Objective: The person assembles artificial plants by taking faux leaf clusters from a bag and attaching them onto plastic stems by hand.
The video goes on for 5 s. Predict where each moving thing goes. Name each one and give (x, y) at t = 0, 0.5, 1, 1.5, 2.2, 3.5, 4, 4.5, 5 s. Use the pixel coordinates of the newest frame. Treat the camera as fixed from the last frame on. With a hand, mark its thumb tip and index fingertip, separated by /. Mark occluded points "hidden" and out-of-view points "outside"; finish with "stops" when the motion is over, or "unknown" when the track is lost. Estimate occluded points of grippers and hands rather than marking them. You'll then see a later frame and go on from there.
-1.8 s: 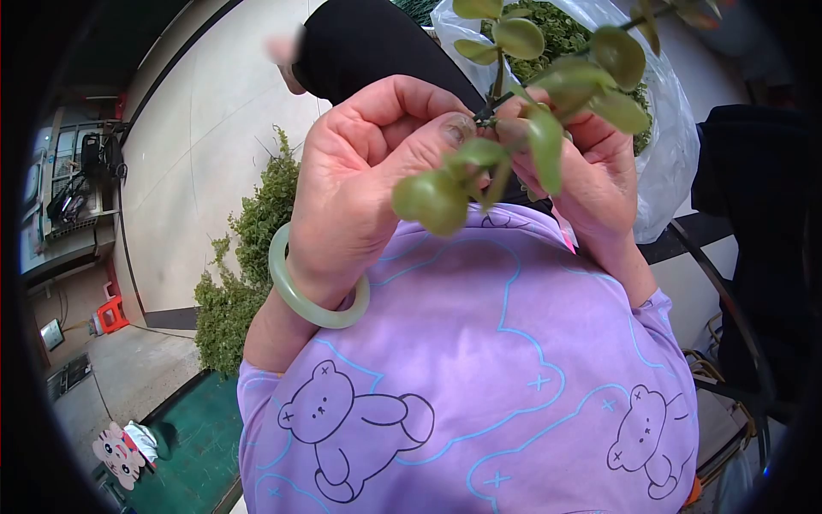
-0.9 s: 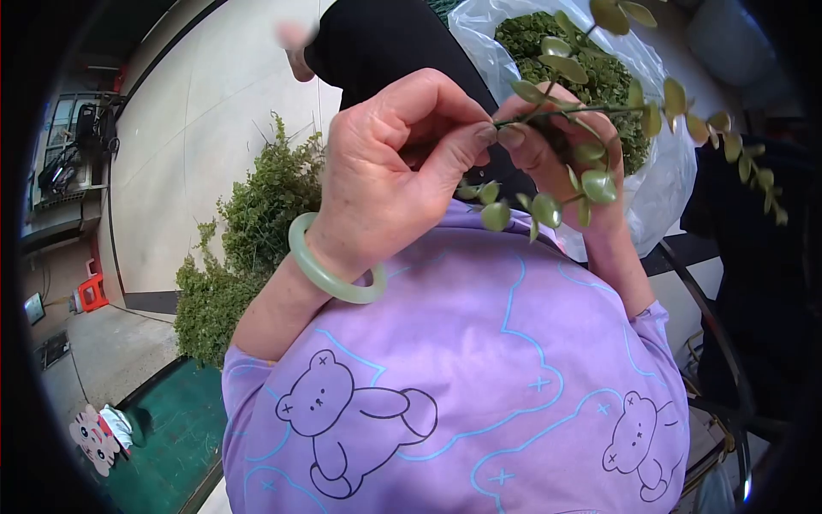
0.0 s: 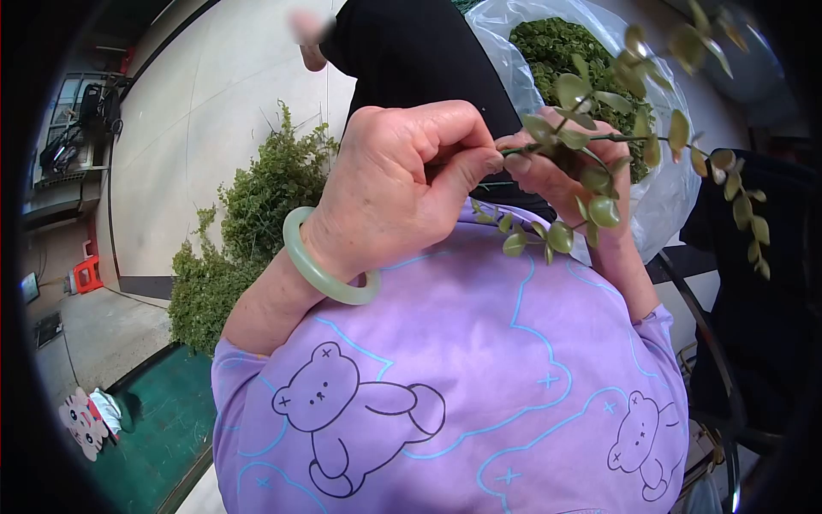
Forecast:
artificial plant branch with round leaves: (584, 141) (170, 167) (287, 200) hidden hidden hidden hidden hidden hidden
green plastic stem: hidden (360, 174) (359, 178) (391, 142) (256, 92) (440, 146) (419, 133) (450, 148) (468, 150)
green plastic stem: (495, 184) (495, 184) (314, 186) (348, 167) (426, 159) stops
faux leaf sprig: hidden hidden hidden hidden hidden (498, 119) (490, 117) (536, 152) (545, 165)
left hand: (487, 157)/(474, 165) (182, 189)/(181, 183) (296, 221)/(292, 214) (262, 155)/(255, 137) (186, 116)/(193, 101) (463, 164)/(469, 132) (475, 141)/(445, 89) (426, 146)/(431, 131) (439, 149)/(450, 131)
right hand: (513, 162)/(510, 142) (422, 199)/(408, 179) (403, 179)/(392, 169) (434, 146)/(424, 138) (488, 147)/(480, 128) (511, 170)/(536, 90) (501, 133)/(486, 123) (518, 156)/(513, 132) (521, 167)/(507, 141)

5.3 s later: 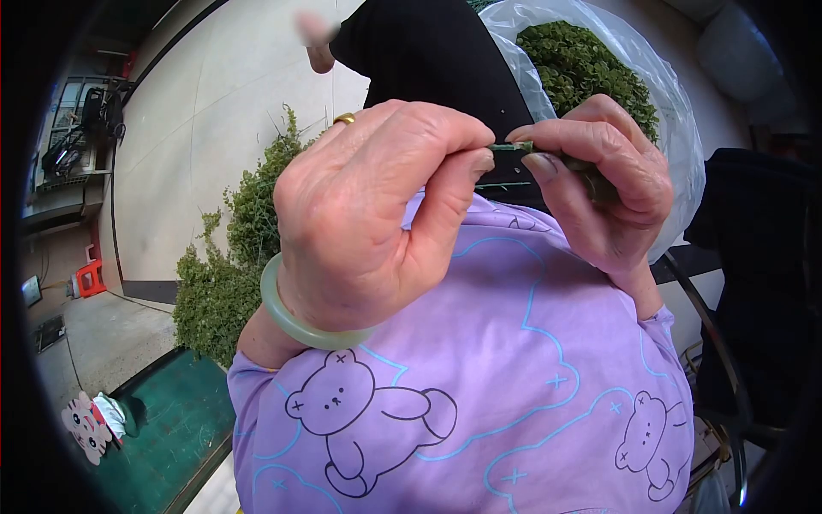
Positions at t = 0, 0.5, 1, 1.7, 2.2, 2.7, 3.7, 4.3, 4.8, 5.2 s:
green plastic stem: (493, 148) (494, 153) (489, 155) (500, 163) (496, 157) (502, 185) (441, 99) (419, 49) (486, 76) (388, 27)
faux leaf sprig: (572, 164) (567, 171) (563, 174) (575, 175) (572, 174) (537, 109) (464, 13) outside outside outside
faux leaf sprig: hidden hidden hidden hidden hidden hidden hidden (638, 120) (535, 136) (498, 67)
left hand: (469, 151)/(482, 138) (461, 149)/(480, 140) (460, 152)/(473, 145) (476, 160)/(485, 150) (472, 154)/(482, 149) (470, 174)/(475, 171) (423, 88)/(462, 102) (424, 49)/(460, 57) (526, 72)/(531, 63) (400, 8)/(426, 8)
right hand: (542, 162)/(532, 137) (536, 164)/(527, 142) (532, 167)/(523, 147) (540, 165)/(530, 146) (531, 167)/(521, 149) (530, 185)/(522, 165) (613, 130)/(614, 124) (658, 127)/(655, 118) (546, 137)/(525, 121) (523, 174)/(512, 135)

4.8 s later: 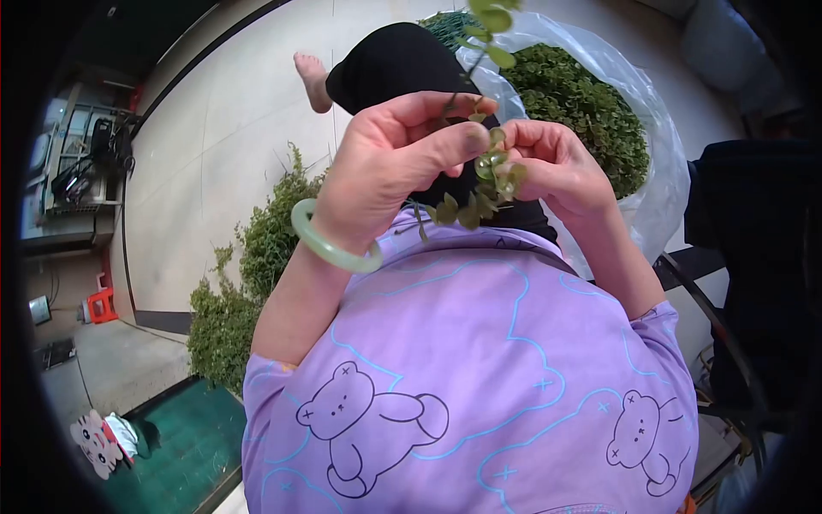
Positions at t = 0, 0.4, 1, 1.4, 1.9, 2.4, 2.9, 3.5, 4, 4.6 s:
green plastic stem: (443, 122) (360, 91) (426, 132) (410, 127) (447, 136) (452, 154) (429, 132) (446, 121) (490, 163) (460, 147)
faux leaf sprig: (492, 18) (339, 22) (455, 12) (394, 27) (457, 25) (492, 30) (450, 42) (482, 52) (604, 108) (579, 42)
faux leaf sprig: (495, 167) (452, 114) (538, 169) (513, 136) (558, 142) (553, 235) (525, 133) (529, 184) (536, 191) (533, 182)
left hand: (472, 116)/(484, 103) (368, 73)/(388, 70) (469, 144)/(475, 138) (439, 123)/(449, 116) (475, 136)/(483, 136) (501, 176)/(521, 163) (488, 155)/(494, 131) (439, 119)/(491, 135) (464, 151)/(483, 137) (493, 165)/(482, 134)
right hand: (507, 166)/(490, 153) (496, 200)/(485, 166) (589, 130)/(550, 113) (605, 123)/(558, 67) (587, 97)/(540, 79) (549, 241)/(543, 253) (510, 156)/(500, 123) (524, 178)/(511, 173) (547, 148)/(530, 137) (525, 160)/(512, 160)

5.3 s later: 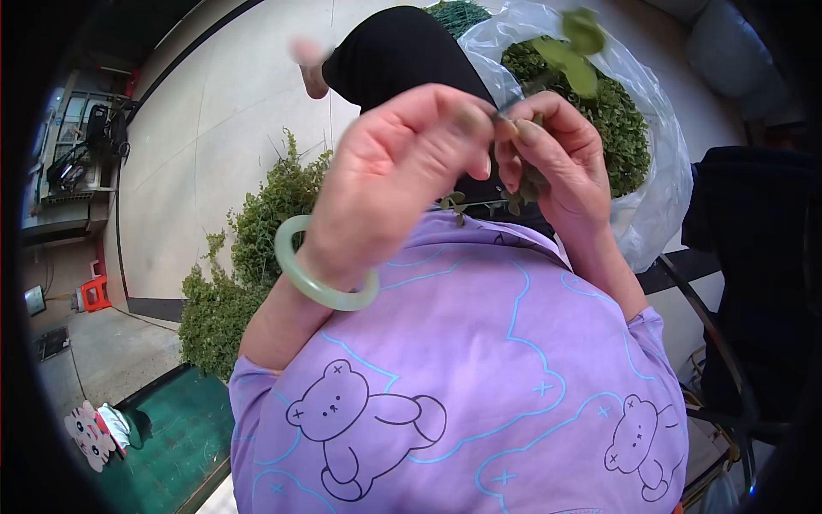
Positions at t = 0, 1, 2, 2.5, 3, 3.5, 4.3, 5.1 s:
green plastic stem: (495, 118) (514, 134) (511, 127) (511, 128) (505, 121) (539, 143) (532, 142) (520, 143)
faux leaf sprig: (575, 45) (620, 36) (605, 22) (609, 25) (604, 21) (674, 54) (657, 53) (660, 74)
faux leaf sprig: (529, 177) (549, 173) (544, 164) (544, 166) (548, 173) (557, 186) (558, 182) (570, 160)
left hand: (478, 115)/(497, 122) (505, 145)/(500, 122) (500, 138)/(495, 121) (500, 141)/(495, 123) (498, 139)/(491, 117) (533, 162)/(526, 134) (522, 159)/(514, 135) (505, 159)/(497, 138)
right hand: (525, 125)/(508, 124) (543, 150)/(537, 128) (526, 146)/(527, 126) (528, 144)/(526, 125) (549, 138)/(539, 122) (570, 148)/(546, 136) (558, 151)/(538, 136) (528, 159)/(532, 134)

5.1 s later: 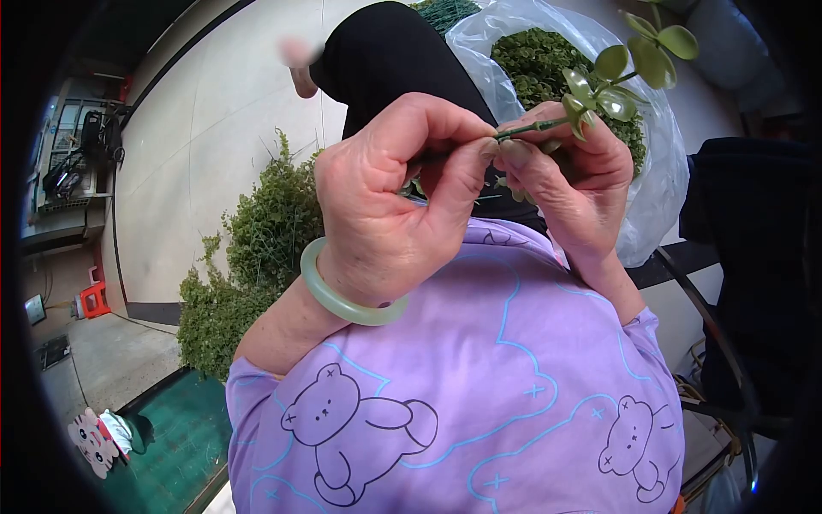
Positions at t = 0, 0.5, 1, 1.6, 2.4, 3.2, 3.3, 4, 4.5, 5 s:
green plastic stem: (500, 136) (499, 141) (451, 124) (303, 102) (405, 93) (445, 81) (431, 92) (438, 108) (461, 112) (430, 78)
faux leaf sprig: (649, 58) (562, 36) (410, 13) (279, 33) outside hidden hidden (545, 3) outside outside
faux leaf sprig: (555, 152) (556, 150) (488, 121) (351, 32) (481, 28) (504, 29) (505, 37) (579, 109) (562, 79) (560, 48)
faux leaf sprig: (494, 188) (494, 188) (494, 188) (441, 129) (492, 120) (542, 136) (538, 133) (533, 147) (517, 128) (536, 149)
left hand: (485, 153)/(476, 132) (484, 144)/(488, 165) (422, 110)/(454, 135) (302, 95)/(333, 87) (449, 107)/(452, 94) (428, 108)/(452, 100) (455, 126)/(453, 95) (456, 130)/(440, 114) (471, 144)/(464, 141) (415, 99)/(471, 91)
right hand: (510, 153)/(513, 127) (512, 156)/(513, 141) (479, 142)/(473, 97) (509, 81)/(486, 80) (647, 109)/(694, 55) (514, 136)/(511, 123) (510, 134)/(507, 121) (492, 146)/(494, 114) (474, 119)/(472, 107) (505, 151)/(500, 135)

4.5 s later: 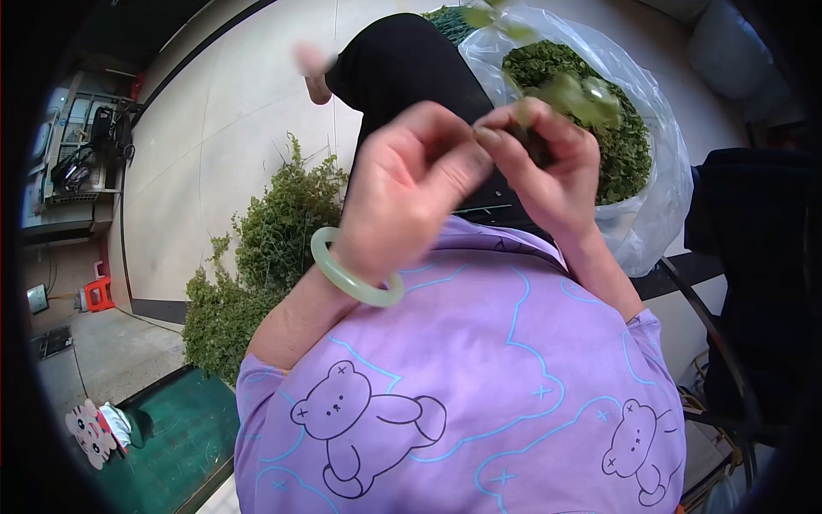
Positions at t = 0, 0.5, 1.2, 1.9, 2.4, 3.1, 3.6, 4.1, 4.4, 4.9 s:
green plastic stem: (478, 126) (451, 94) (503, 136) (504, 138) (503, 136) (502, 139) (507, 136) (513, 152) (505, 145) (523, 145)
faux leaf sprig: (496, 18) (555, 12) (667, 24) (706, 85) (698, 99) (675, 150) (670, 155) (661, 177) (669, 166) (652, 144)
faux leaf sprig: (572, 96) (571, 69) (550, 55) (546, 56) (542, 58) (537, 54) (544, 55) (553, 72) (543, 69) (552, 67)
faux leaf sprig: (529, 141) (547, 162) (549, 164) (552, 164) (553, 156) (559, 164) (564, 162) (565, 171) (565, 162) (575, 156)
left hand: (487, 156)/(480, 152) (438, 113)/(488, 106) (490, 144)/(488, 126) (494, 152)/(485, 135) (491, 149)/(483, 133) (476, 151)/(471, 137) (480, 147)/(480, 134) (486, 154)/(489, 147) (487, 150)/(484, 145) (513, 155)/(507, 158)
right hand: (488, 132)/(486, 120) (518, 163)/(514, 148) (533, 152)/(529, 134) (532, 153)/(536, 134) (524, 150)/(525, 136) (519, 151)/(523, 141) (520, 147)/(526, 141) (519, 159)/(518, 149) (521, 155)/(523, 145) (533, 159)/(528, 147)

